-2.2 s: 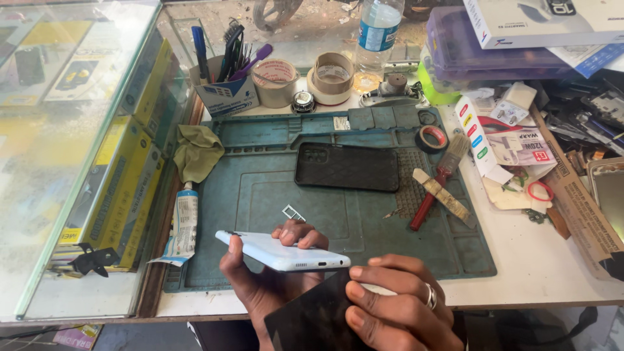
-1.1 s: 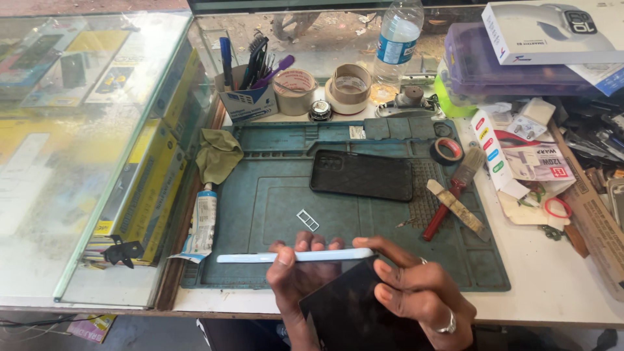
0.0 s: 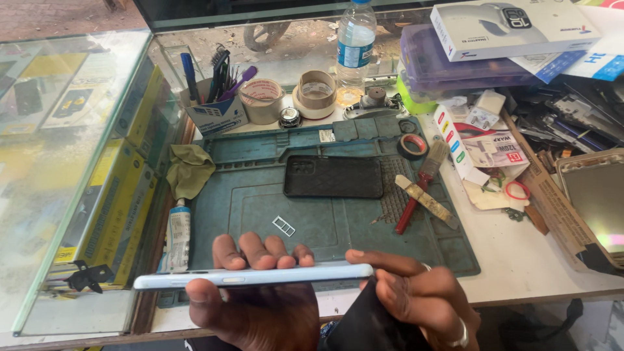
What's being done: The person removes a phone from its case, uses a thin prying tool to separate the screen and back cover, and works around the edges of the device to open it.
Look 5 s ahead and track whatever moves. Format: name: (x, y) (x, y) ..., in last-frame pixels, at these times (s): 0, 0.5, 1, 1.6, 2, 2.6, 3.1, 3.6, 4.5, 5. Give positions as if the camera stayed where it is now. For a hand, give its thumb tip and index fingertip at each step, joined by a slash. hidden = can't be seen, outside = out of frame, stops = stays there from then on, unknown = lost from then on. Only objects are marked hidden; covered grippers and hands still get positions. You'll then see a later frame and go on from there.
light blue smartphone: (253, 277) (255, 302) (241, 309) (230, 311) (229, 287) (261, 262) (258, 269) (253, 270) (263, 260) (264, 259)
thin black sheet: (371, 324) (365, 339) (358, 341) (365, 346) outside (472, 262) (566, 192) (600, 190) stops
left hand: (190, 293)/(241, 268) (202, 318)/(245, 291) (208, 327)/(230, 290) (182, 339)/(227, 301) (171, 291)/(225, 261) (204, 242)/(267, 187) (197, 260)/(259, 192) (202, 276)/(251, 206) (224, 273)/(262, 206) (226, 270)/(265, 206)
right hand: (376, 286)/(387, 295) (383, 306)/(391, 307) (373, 308)/(391, 316) (361, 306)/(371, 307) (321, 337)/(333, 338) (573, 219)/(593, 211) (558, 213)/(571, 207) (555, 197)/(570, 192) (243, 71)/(239, 64) (248, 76)/(257, 72)

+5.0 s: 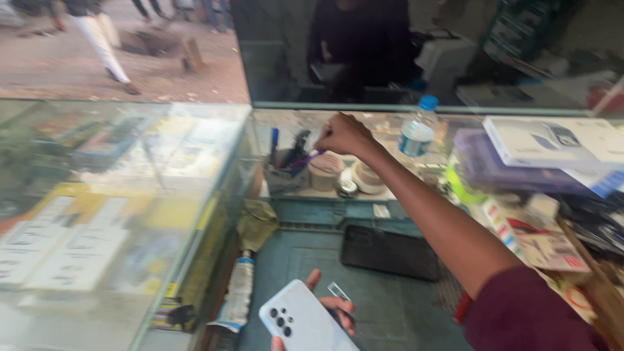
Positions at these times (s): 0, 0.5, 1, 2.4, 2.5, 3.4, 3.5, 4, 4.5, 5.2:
light blue smartphone: (308, 324) (293, 322) (296, 327) (364, 323) (359, 324) (370, 318) (371, 316) (366, 301) (368, 293) (369, 292)
thin metal pry tool: hidden hidden hidden outside outside outside outside outside (443, 348) (425, 345)
left hand: (272, 329)/(314, 268) (268, 314)/(308, 283) (270, 317)/(312, 288) (377, 337)/(337, 269) (366, 324)/(341, 272) (371, 332)/(373, 299) (367, 331)/(371, 307) outside/(381, 297) (394, 316)/(352, 249) (384, 314)/(350, 251)
right hand: (316, 149)/(323, 147) (477, 168)/(477, 172) (450, 345)/outside outside/(407, 329) outside/(406, 343) (423, 346)/(414, 330) (425, 344)/(415, 327) (396, 321)/(392, 302) (392, 310)/(382, 283) (394, 297)/(384, 277)

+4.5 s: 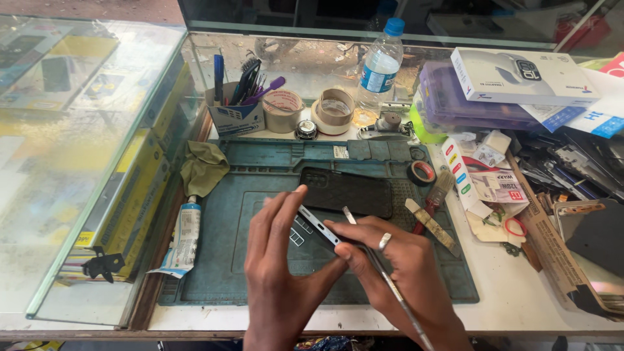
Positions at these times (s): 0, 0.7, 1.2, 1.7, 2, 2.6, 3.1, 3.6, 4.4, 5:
light blue smartphone: (318, 232) (319, 231) (329, 230) (332, 224) (332, 225) (324, 220) (333, 224) (338, 227) (349, 240) (341, 227)
thin metal pry tool: (388, 279) (371, 277) (415, 279) (419, 291) (426, 290) (398, 284) (473, 218) (473, 186) (506, 296) (450, 335)
left hand: (344, 253)/(301, 188) (334, 252)/(298, 190) (363, 254)/(320, 201) (381, 262)/(356, 207) (385, 263)/(363, 209) (372, 230)/(352, 194) (392, 244)/(358, 197) (390, 258)/(368, 205) (366, 250)/(387, 256) (395, 268)/(356, 235)
right hand: (341, 247)/(333, 222) (344, 235)/(334, 215) (395, 242)/(405, 223) (378, 250)/(383, 244) (386, 251)/(392, 249) (366, 220)/(377, 231) (379, 222)/(391, 223) (390, 220)/(407, 216) (413, 274)/(423, 278) (421, 306)/(419, 297)

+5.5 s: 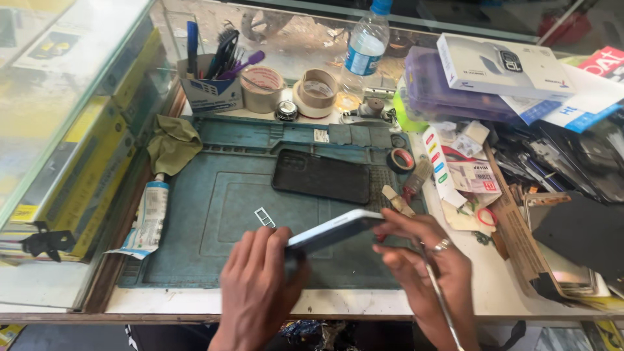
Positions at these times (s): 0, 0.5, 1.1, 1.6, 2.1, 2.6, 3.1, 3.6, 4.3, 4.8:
light blue smartphone: (331, 234) (317, 233) (284, 232) (281, 234) (289, 242) (291, 252) (290, 251) (288, 240) (257, 243) (317, 248)
thin metal pry tool: (437, 291) (396, 257) (358, 293) (360, 291) (356, 268) (354, 277) (341, 285) (330, 286) (350, 288) (416, 269)
left hand: (298, 258)/(285, 237) (325, 269)/(302, 227) (271, 222)/(262, 155) (271, 231)/(254, 167) (291, 253)/(269, 179) (290, 248)/(272, 183) (302, 240)/(284, 183) (295, 239)/(286, 184) (227, 201)/(225, 169) (221, 220)/(262, 221)
right hand: (390, 256)/(390, 215) (341, 229)/(350, 176) (308, 253)/(313, 246) (304, 262)/(311, 260) (307, 250)/(316, 251) (301, 245)/(311, 247) (301, 248)/(311, 251) (293, 242)/(304, 249) (315, 266)/(301, 244) (384, 223)/(375, 208)

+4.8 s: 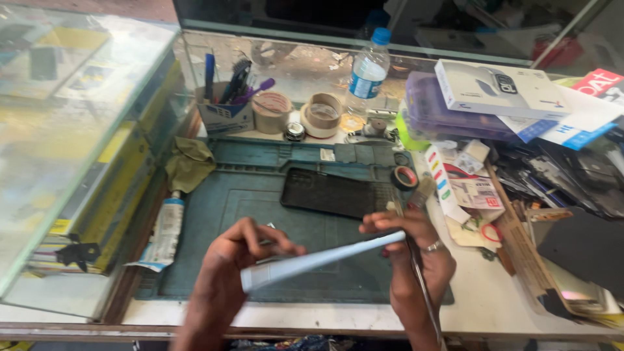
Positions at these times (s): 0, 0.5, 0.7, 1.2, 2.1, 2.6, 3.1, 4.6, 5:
light blue smartphone: (324, 261) (335, 252) (341, 247) (331, 230) (332, 229) (293, 212) (281, 215) (326, 247) (325, 242)
thin metal pry tool: (420, 283) (399, 256) (401, 255) (375, 273) (395, 278) (364, 288) (342, 292) (417, 307) (421, 281)
left hand: (234, 233)/(272, 236) (351, 254)/(335, 194) (360, 260)/(336, 180) (348, 261)/(318, 190) (348, 261)/(304, 178) (300, 219)/(271, 177) (280, 215)/(259, 183) (249, 210)/(305, 182) (287, 219)/(351, 200)
right hand: (388, 237)/(380, 223) (360, 230)/(359, 200) (360, 231)/(358, 199) (350, 240)/(340, 211) (370, 244)/(353, 212) (324, 253)/(322, 229) (317, 245)/(313, 231) (380, 262)/(334, 249) (396, 240)/(398, 215)

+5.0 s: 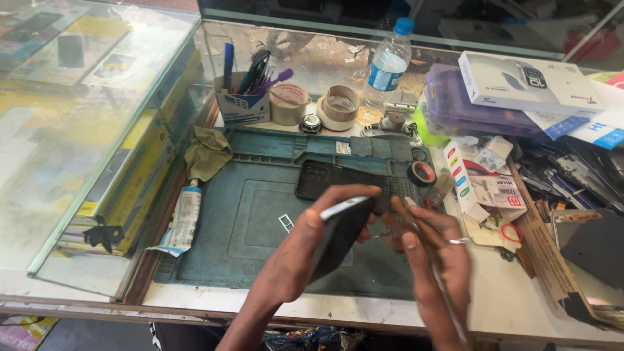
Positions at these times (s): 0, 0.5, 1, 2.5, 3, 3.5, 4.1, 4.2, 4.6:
light blue smartphone: (341, 234) (385, 238) (391, 244) (310, 264) (308, 260) (307, 259) (309, 263) stops
thin metal pry tool: (437, 278) (517, 298) (514, 296) (451, 314) (453, 314) (423, 309) (424, 338) (447, 338) (397, 326)
left hand: (305, 209)/(368, 193) (374, 215)/(412, 224) (378, 224)/(415, 229) (353, 267)/(342, 264) (368, 276)/(339, 266) (364, 279)/(339, 260) (374, 279)/(334, 267) (375, 271)/(336, 267) (378, 269)/(340, 268)
right hand: (412, 235)/(415, 211) (424, 265)/(425, 256) (440, 277)/(430, 268) (397, 281)/(398, 278) (393, 280)/(397, 280) (385, 272)/(389, 276) (391, 302)/(390, 290) (393, 297)/(394, 291) (368, 284)/(371, 290)

